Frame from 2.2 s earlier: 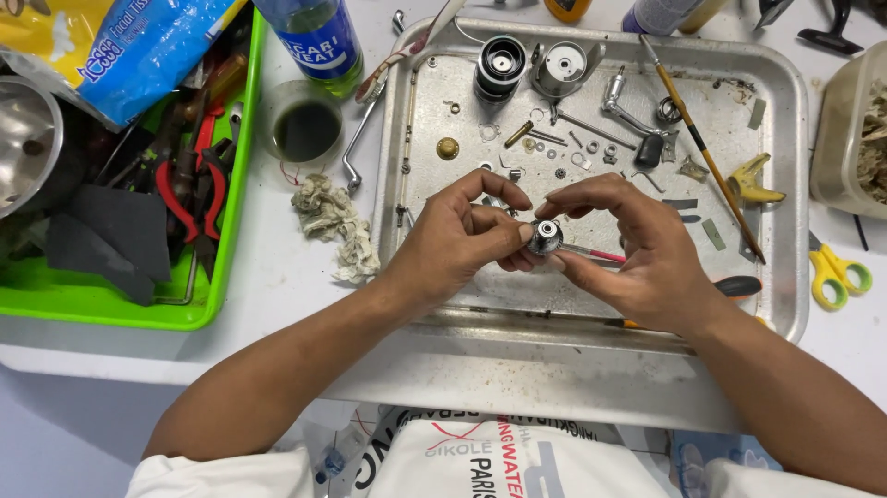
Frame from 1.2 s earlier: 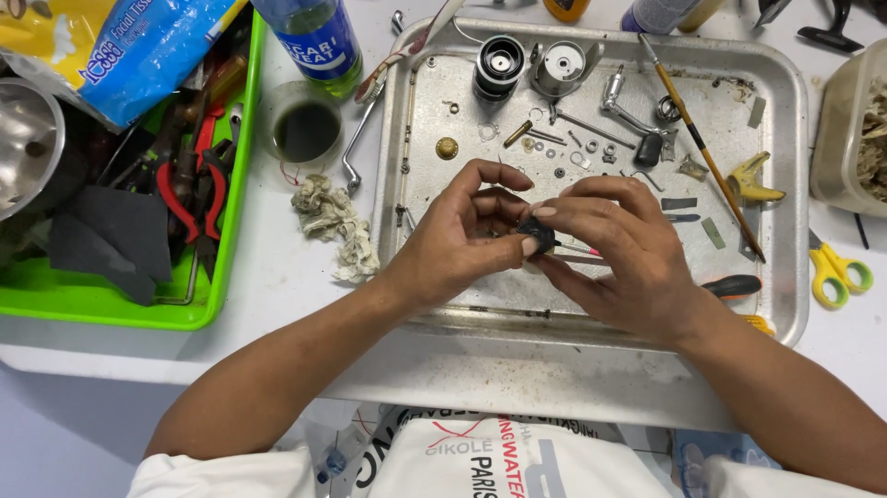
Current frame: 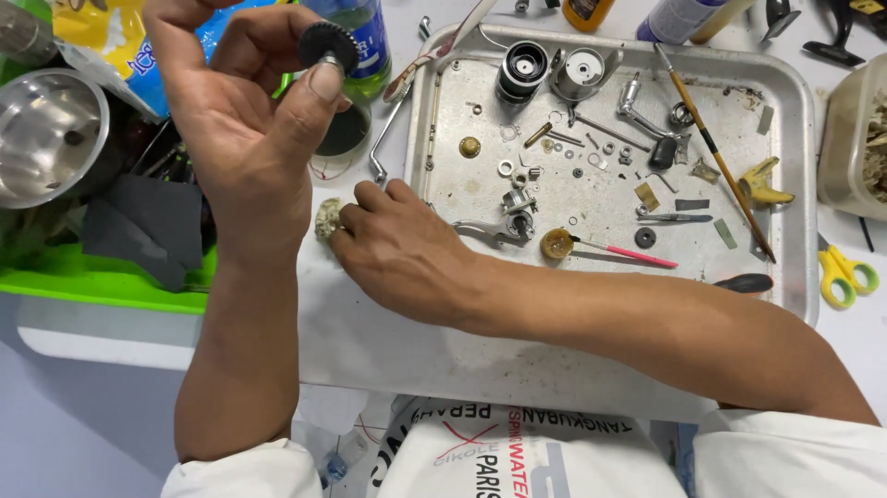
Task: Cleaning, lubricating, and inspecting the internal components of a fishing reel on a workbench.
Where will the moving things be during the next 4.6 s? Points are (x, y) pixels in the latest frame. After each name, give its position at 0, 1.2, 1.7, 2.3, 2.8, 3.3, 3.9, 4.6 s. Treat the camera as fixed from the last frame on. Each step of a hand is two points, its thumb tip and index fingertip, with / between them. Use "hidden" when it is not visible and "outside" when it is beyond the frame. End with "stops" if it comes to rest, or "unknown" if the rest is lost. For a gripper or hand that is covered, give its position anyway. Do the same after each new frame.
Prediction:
dark round gear with metal shaft: (328, 50) (508, 175) (531, 206) (528, 222) (522, 231) (539, 205) (544, 207) (550, 215)
small pink-handled brush: (624, 253) (624, 253) (624, 253) (640, 244) (647, 234) (660, 220) (631, 230) (680, 216)
crumpled dirty grayish tissue wad: (330, 220) (376, 220) stops
left hand: (331, 72)/(240, 6) (500, 201)/(468, 122) (526, 221)/(507, 145) (506, 228)/(514, 150) (493, 237)/(513, 154) (535, 221)/(519, 151) (540, 225)/(527, 156) (545, 234)/(532, 163)
right hand: (352, 240)/(365, 252) (469, 289)/(449, 263) (603, 244)/(608, 211) (616, 264)/(619, 247) (640, 244)/(618, 233) (630, 236)/(610, 229) (608, 244)/(590, 234) (647, 229)/(632, 222)

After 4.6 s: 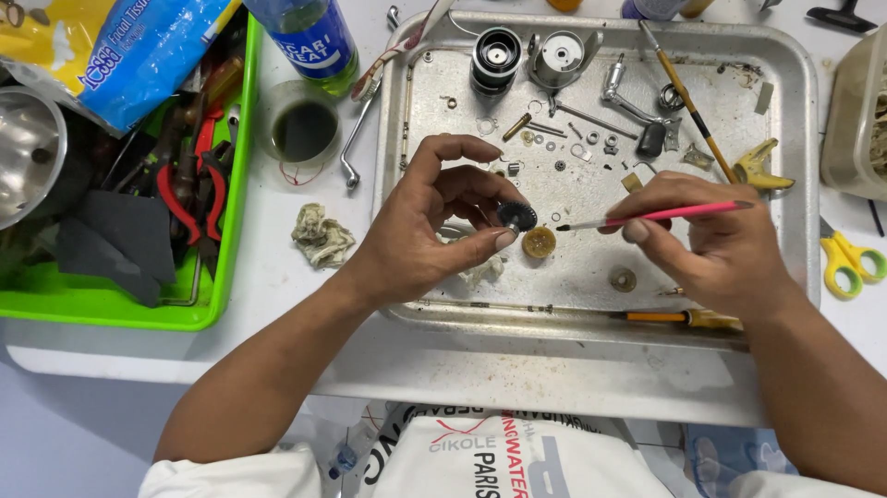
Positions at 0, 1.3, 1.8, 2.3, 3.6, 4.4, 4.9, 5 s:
dark round gear with metal shaft: (516, 217) (510, 216) (523, 233) hidden (501, 183) (502, 187) (513, 199) (515, 203)
small pink-handled brush: (654, 214) (609, 265) (589, 280) (589, 280) (589, 280) (611, 210) (682, 250) (679, 246)
left hand: (511, 238)/(495, 163) (509, 244)/(502, 168) (517, 258)/(521, 206) (531, 271)/(549, 259) (488, 203)/(496, 180) (489, 202)/(496, 187) (492, 205)/(514, 208) (495, 207)/(516, 214)
right hand: (624, 227)/(610, 219) (616, 279)/(581, 256) (615, 264)/(602, 238) (544, 277)/(549, 244) (582, 278)/(598, 253) (617, 242)/(610, 192) (650, 263)/(629, 244) (658, 257)/(622, 240)

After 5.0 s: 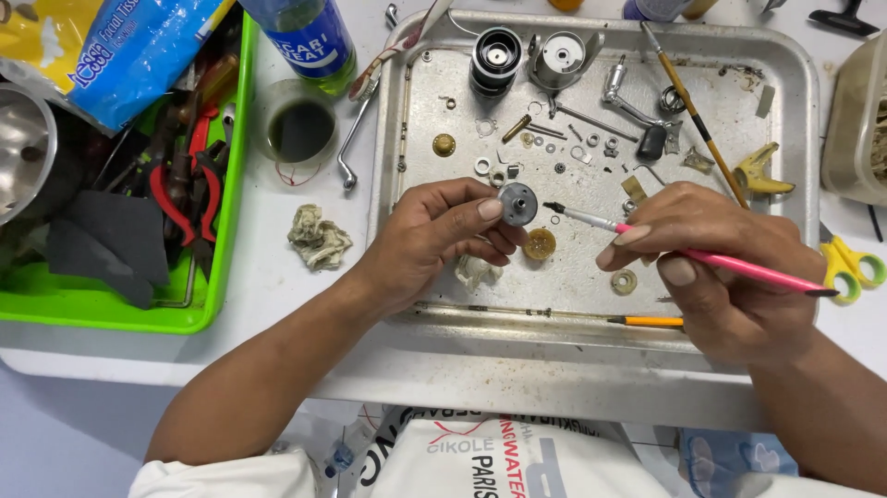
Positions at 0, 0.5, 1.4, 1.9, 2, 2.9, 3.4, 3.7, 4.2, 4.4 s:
dark round gear with metal shaft: (517, 205) (521, 217) (533, 272) (544, 271) (542, 273) (535, 266) (534, 260) (534, 258) (550, 261) (551, 260)
small pink-handled brush: (685, 252) (658, 242) (680, 264) (686, 262) (683, 265) (679, 281) (675, 294) (675, 271) (598, 243) (607, 241)
left hand: (497, 210)/(518, 216) (501, 224)/(520, 227) (519, 289)/(527, 274) (524, 282)/(541, 249) (523, 282)/(539, 253) (516, 278)/(534, 248) (519, 271)/(537, 248) (521, 267)/(535, 241) (534, 274)/(543, 255) (534, 280)/(556, 249)
right hand: (663, 262)/(626, 244) (644, 253)/(604, 234) (665, 280)/(618, 275) (672, 277)/(621, 276) (668, 279)/(619, 276) (658, 292)/(614, 283) (651, 296)/(610, 288) (656, 268)/(623, 273) (537, 277)/(566, 249) (541, 281)/(573, 247)

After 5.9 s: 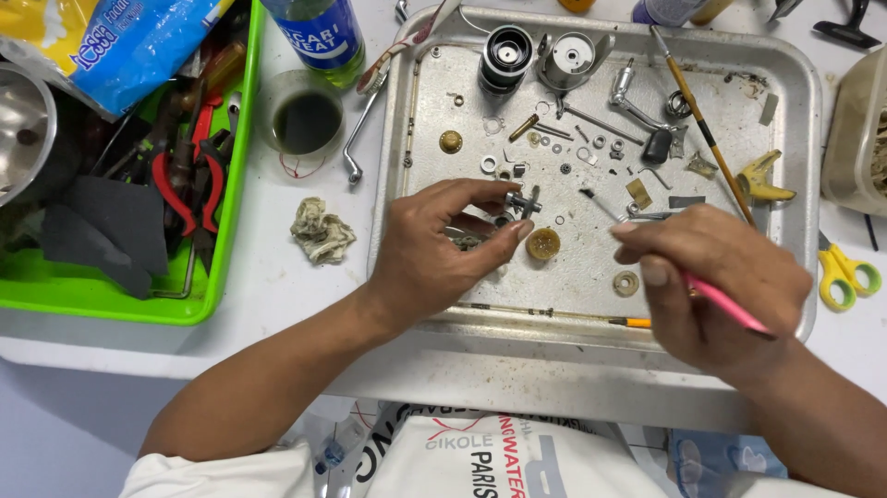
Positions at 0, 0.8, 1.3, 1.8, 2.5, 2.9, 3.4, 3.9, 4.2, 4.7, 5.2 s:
dark round gear with metal shaft: (524, 203) (486, 149) (487, 152) (490, 156) (488, 267) (479, 306) (478, 345) (488, 332) (484, 326) (473, 332) (478, 334)
small pink-handled brush: (672, 266) (613, 232) (595, 250) stops
crumpled stained white tissue: (471, 249) (471, 249) (471, 249) (471, 249) (471, 249) (471, 249) (517, 302) (521, 282) (527, 270) (535, 278) (529, 287)
left hand: (524, 232)/(516, 185) (479, 177)/(477, 145) (479, 179)/(477, 148) (482, 179)/(483, 149) (476, 281)/(484, 256) (465, 315)/(474, 299) (459, 354)/(498, 321) (469, 342)/(509, 309) (462, 338)/(512, 296) (454, 346)/(493, 312) (459, 347)/(512, 306)
right hand: (653, 261)/(626, 242) (628, 250)/(599, 224) (589, 265)/(589, 245) (595, 241)/(597, 226) (563, 226)/(564, 213) (542, 252)/(542, 244) (514, 287)/(510, 277) (527, 284)/(517, 267) (530, 298)/(519, 257) (534, 281)/(526, 258) (526, 301)/(542, 292)

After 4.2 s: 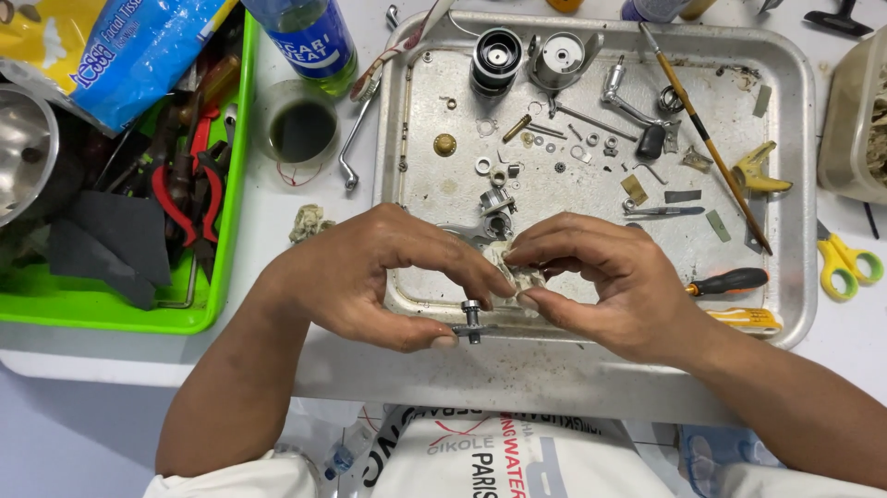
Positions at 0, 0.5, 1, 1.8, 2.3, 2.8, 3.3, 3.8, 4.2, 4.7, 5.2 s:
dark round gear with metal shaft: (474, 328) (463, 334) (468, 336) (472, 313) (478, 314) (477, 292) (475, 301) (470, 303) (464, 293) (456, 293) (465, 254)
crumpled stained white tissue: (514, 271) (522, 279) (517, 288) (524, 280) (526, 292) (514, 294) (527, 299) (530, 311) (527, 286) (510, 287) (505, 302)
left hand: (454, 340)/(501, 297) (444, 348)/(482, 314) (450, 349)/(502, 307) (454, 322)/(496, 291) (462, 327)/(509, 283) (459, 306)/(488, 280) (461, 322)/(507, 280) (456, 322)/(505, 279) (448, 308)/(487, 278) (437, 304)/(471, 283) (453, 264)/(474, 241)
right hand: (521, 298)/(510, 258) (526, 282)/(517, 259) (519, 302)/(534, 292) (527, 289)/(515, 251) (527, 296)/(522, 247) (524, 285)/(521, 270) (520, 286)/(528, 273) (518, 290)/(527, 280) (516, 294)/(516, 259) (502, 293)/(500, 279) (500, 302)/(503, 270)

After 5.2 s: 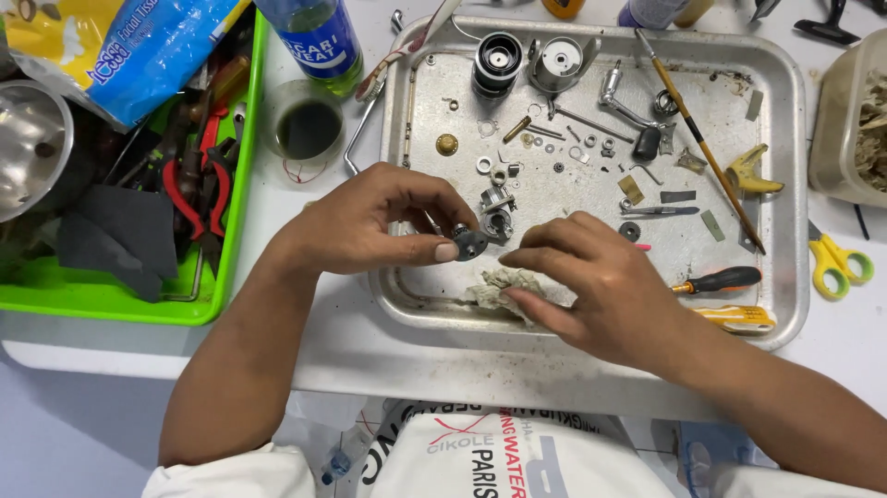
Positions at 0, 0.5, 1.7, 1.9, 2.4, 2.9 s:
dark round gear with metal shaft: (470, 243) (482, 248) (577, 185) (579, 189) stops
crumpled dirty grayish tissue wad: (318, 214) (318, 214) (318, 214) (318, 214) (333, 240) (346, 243)
left hand: (458, 253)/(478, 233) (474, 258)/(482, 235) (396, 215)/(385, 168) (357, 218)/(340, 181) (321, 227)/(303, 232) (318, 236)/(322, 246)
right hand: (503, 294)/(506, 262) (512, 295)/(515, 277) (580, 210)/(589, 168) (579, 212)/(594, 169) (584, 219)/(609, 168) (512, 309)/(514, 282)

